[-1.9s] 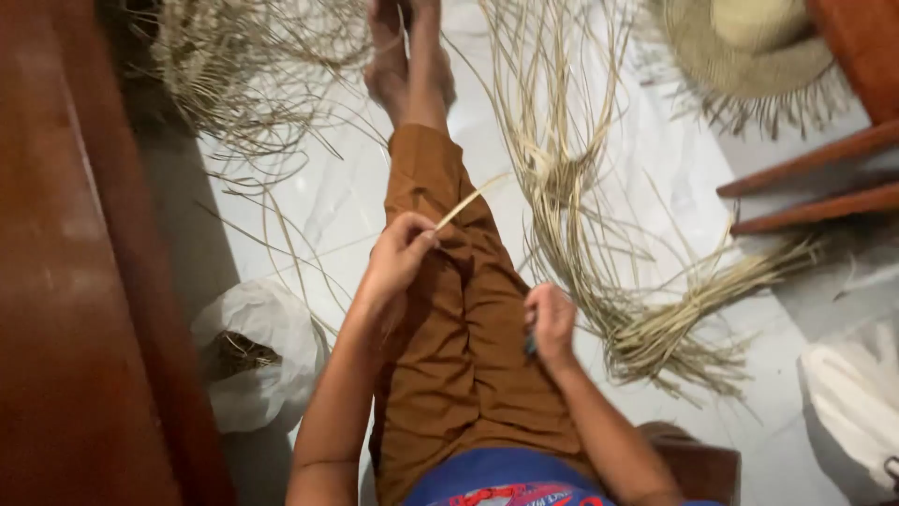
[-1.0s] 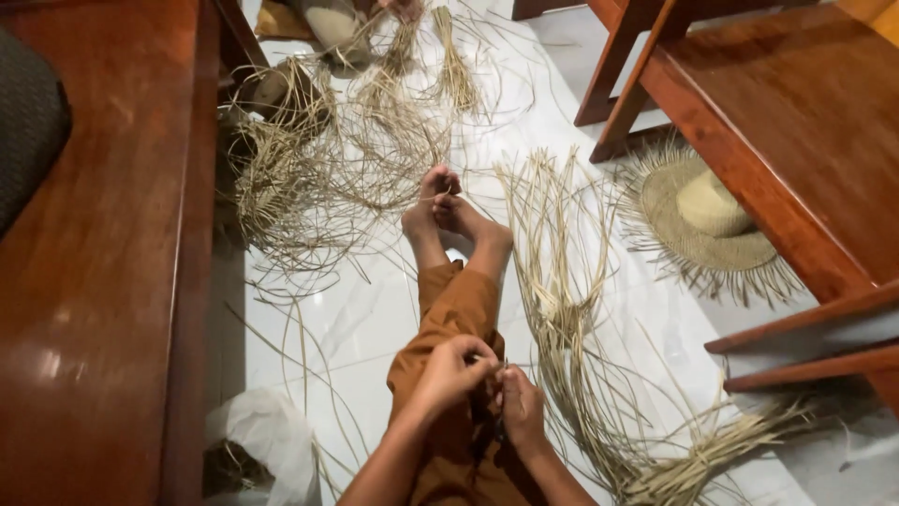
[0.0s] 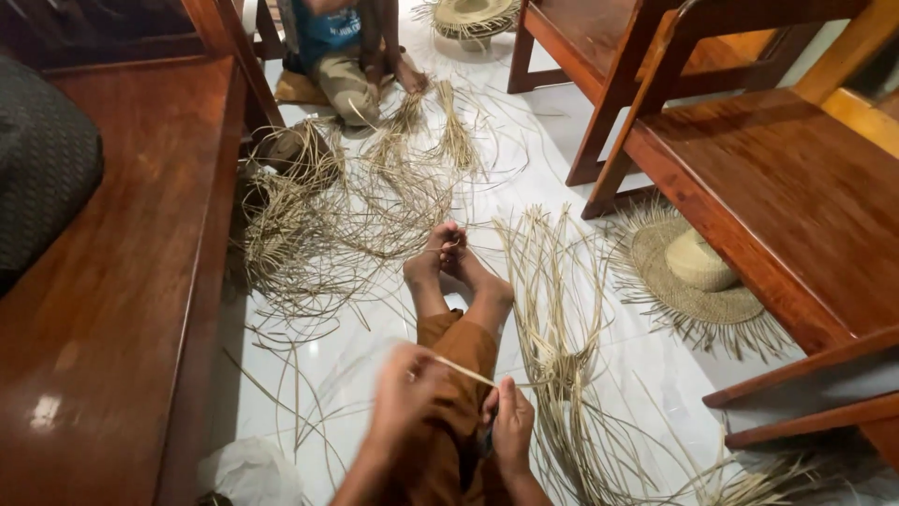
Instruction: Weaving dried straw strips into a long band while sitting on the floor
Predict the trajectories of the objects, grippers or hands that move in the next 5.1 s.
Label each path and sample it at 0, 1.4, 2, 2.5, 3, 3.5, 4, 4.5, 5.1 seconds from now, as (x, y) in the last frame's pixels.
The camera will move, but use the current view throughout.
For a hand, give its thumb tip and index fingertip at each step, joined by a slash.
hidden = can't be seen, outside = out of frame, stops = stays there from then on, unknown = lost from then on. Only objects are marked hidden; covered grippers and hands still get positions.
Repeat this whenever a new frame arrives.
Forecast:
dried straw strip: (466, 371) (443, 350) (453, 355) (442, 352) (429, 357) (481, 364) stops
small knife with teal handle: (487, 433) (755, 479) (484, 434) (468, 421) (480, 423) (476, 418) (470, 410) stops
left hand: (438, 371)/(435, 363) (342, 345)/(347, 343) (472, 365)/(473, 368) (462, 358)/(461, 372) (480, 378)/(486, 379) (471, 369)/(479, 376) (465, 366)/(467, 364) (465, 371)/(464, 369) (468, 372)/(468, 374)
right hand: (512, 381)/(490, 411) (847, 450)/(792, 452) (492, 375)/(479, 398) (485, 360)/(476, 389) (491, 368)/(476, 385) (492, 373)/(477, 384) (477, 379)/(475, 369) (475, 378)/(470, 373) (479, 368)/(465, 385)

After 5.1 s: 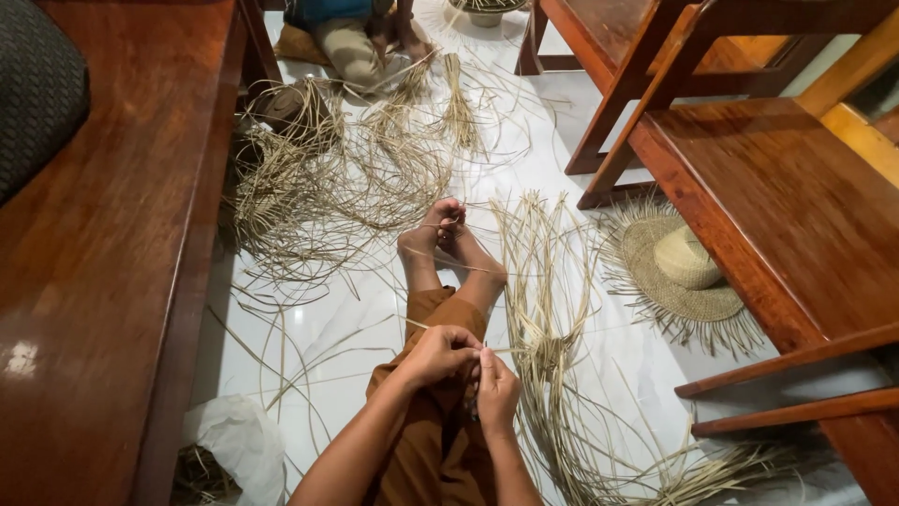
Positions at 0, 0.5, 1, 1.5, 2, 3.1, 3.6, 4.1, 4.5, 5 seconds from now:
dried straw strip: (486, 349) (491, 355) (430, 280) (436, 327) (483, 386) (432, 347) (479, 363) (489, 397) (482, 392) (494, 367)
small knife with teal handle: (473, 399) (550, 437) (664, 472) (493, 434) (477, 445) (696, 486) (497, 459) (481, 458) (505, 469) (680, 470)
left hand: (478, 355)/(477, 357) (422, 340)/(424, 336) (371, 296)/(373, 288) (479, 384)/(489, 373) (475, 388)/(476, 391) (328, 338)/(341, 328) (464, 373)/(466, 368) (476, 407)/(476, 407) (453, 387)/(454, 385) (343, 329)/(346, 334)
right hand: (487, 352)/(470, 368) (566, 376)/(546, 406) (698, 419)/(686, 414) (496, 377)/(477, 396) (491, 384)/(470, 412) (716, 431)/(718, 453) (502, 419)/(488, 438) (489, 401)/(474, 420) (520, 407)/(500, 434) (744, 427)/(697, 440)

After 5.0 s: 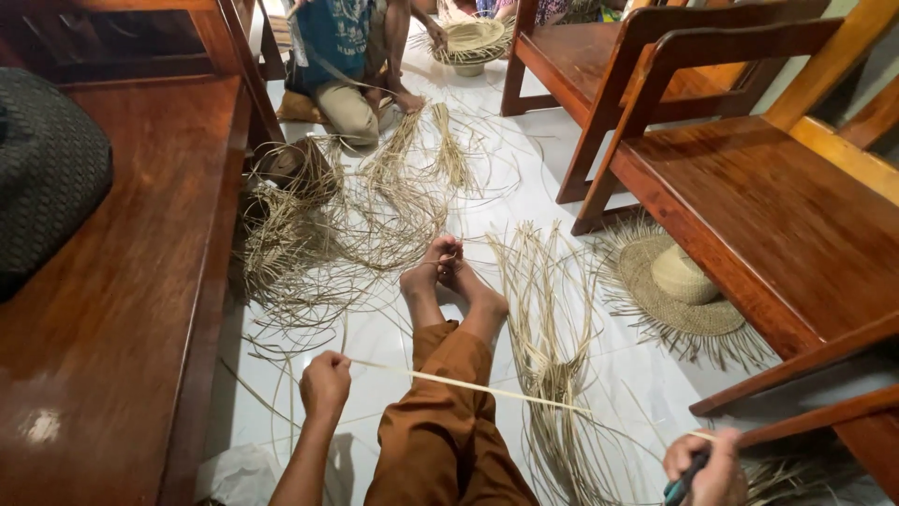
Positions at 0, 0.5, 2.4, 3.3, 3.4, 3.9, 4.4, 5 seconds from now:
dried straw strip: (492, 389) (419, 397) hidden (488, 427) (486, 432) (475, 411) (454, 360) (483, 427)
small knife with teal handle: (684, 481) hidden (699, 499) (493, 499) (492, 501) (611, 496) hidden hidden
left hand: (342, 363)/(345, 369) (499, 419)/(492, 410) (341, 360)/(346, 360) (477, 438)/(475, 439) (473, 438)/(474, 437) (346, 395)/(348, 395) (418, 382)/(419, 380) (478, 437)/(475, 438)
right hand: (741, 430)/(698, 448) (507, 425)/(486, 444) (726, 481)/(710, 477) (488, 427)/(478, 458) (494, 429)/(485, 463) (631, 429)/(607, 460) (517, 453)/(506, 461) (487, 432)/(479, 462)

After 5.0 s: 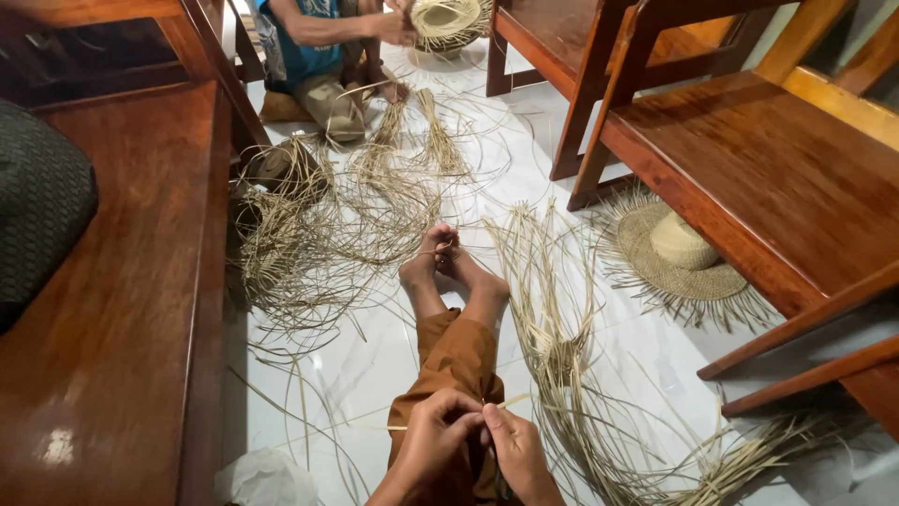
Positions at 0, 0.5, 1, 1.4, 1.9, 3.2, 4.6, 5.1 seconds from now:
dried straw strip: (485, 408) (486, 394) (506, 384) (448, 353) (475, 424) (319, 386) (494, 421) (480, 407)
small knife with teal handle: hidden (572, 475) (668, 451) (593, 464) (509, 480) (691, 464) hidden (560, 488)
left hand: (480, 418)/(477, 418) (395, 388)/(393, 388) (330, 371)/(332, 376) (351, 372)/(349, 369) (454, 434)/(454, 428) (307, 398)/(309, 401) (473, 432)/(473, 433) (393, 395)/(396, 395)
right hand: (490, 412)/(484, 442) (578, 407)/(564, 445) (727, 397)/(690, 421) (622, 412)/(615, 414) (487, 410)/(488, 445) (746, 418)/(702, 435) (484, 425)/(476, 451) (565, 418)/(551, 455)

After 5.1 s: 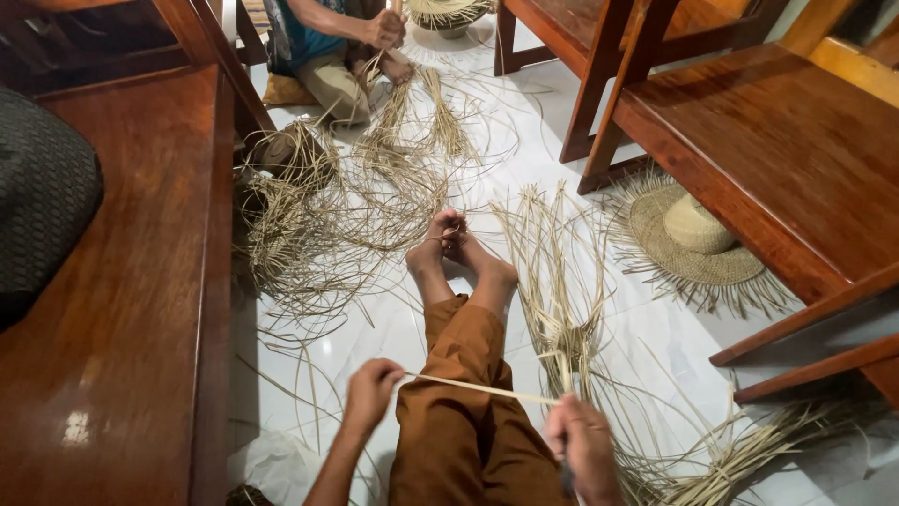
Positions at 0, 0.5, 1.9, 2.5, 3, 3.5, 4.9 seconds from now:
dried straw strip: (486, 389) (448, 387) (500, 379) (476, 373) (508, 394) (509, 377) (494, 426)
small knife with teal handle: (566, 471) (811, 485) (535, 466) (522, 477) (582, 463) (732, 461) (530, 472)
left hand: (398, 377)/(401, 377) (326, 375)/(328, 375) (483, 407)/(490, 399) (495, 422)/(499, 419) (446, 391)/(449, 390) (322, 359)/(322, 356) (490, 422)/(493, 416)
right hand: (572, 401)/(557, 438) (807, 482)/(844, 457) (519, 411)/(508, 404) (509, 415)/(499, 436) (588, 401)/(571, 427) (755, 404)/(735, 429) (527, 411)/(519, 442)

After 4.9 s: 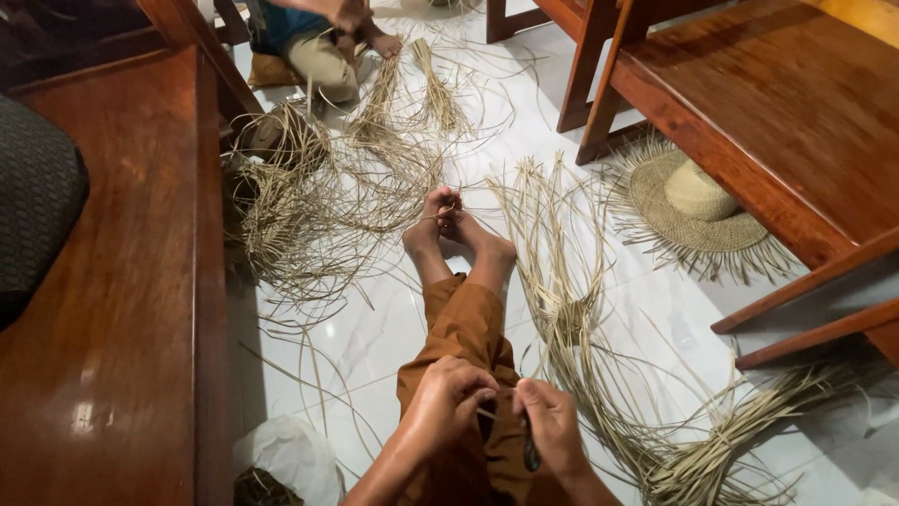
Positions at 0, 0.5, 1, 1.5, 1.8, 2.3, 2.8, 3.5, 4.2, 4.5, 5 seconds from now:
dried straw strip: (492, 401) (499, 363) (424, 360) (504, 381) (490, 392) (498, 365) (475, 383) (494, 386) (502, 392) (497, 393) (527, 368)
small knife with teal handle: (530, 444) (626, 421) (813, 410) (507, 455) (510, 454) (601, 428) (813, 429) (517, 465) (527, 455) (531, 451) (688, 436)
left hand: (487, 397)/(491, 391) (400, 367)/(402, 362) (332, 357)/(334, 356) (484, 394)/(482, 395) (475, 398)/(477, 398) (406, 371)/(408, 367) (294, 363)/(299, 361) (483, 406)/(485, 395) (486, 407)/(483, 406) (473, 400)/(475, 400) (378, 368)/(379, 364)
right hand: (525, 385)/(518, 416) (639, 358)/(619, 387) outside/(836, 395) (496, 392)/(489, 411) (499, 387)/(498, 419) (602, 362)/(590, 396) (837, 398)/(821, 408) (497, 392)/(487, 418) (500, 401)/(497, 423) (521, 387)/(511, 418) (703, 372)/(681, 407)

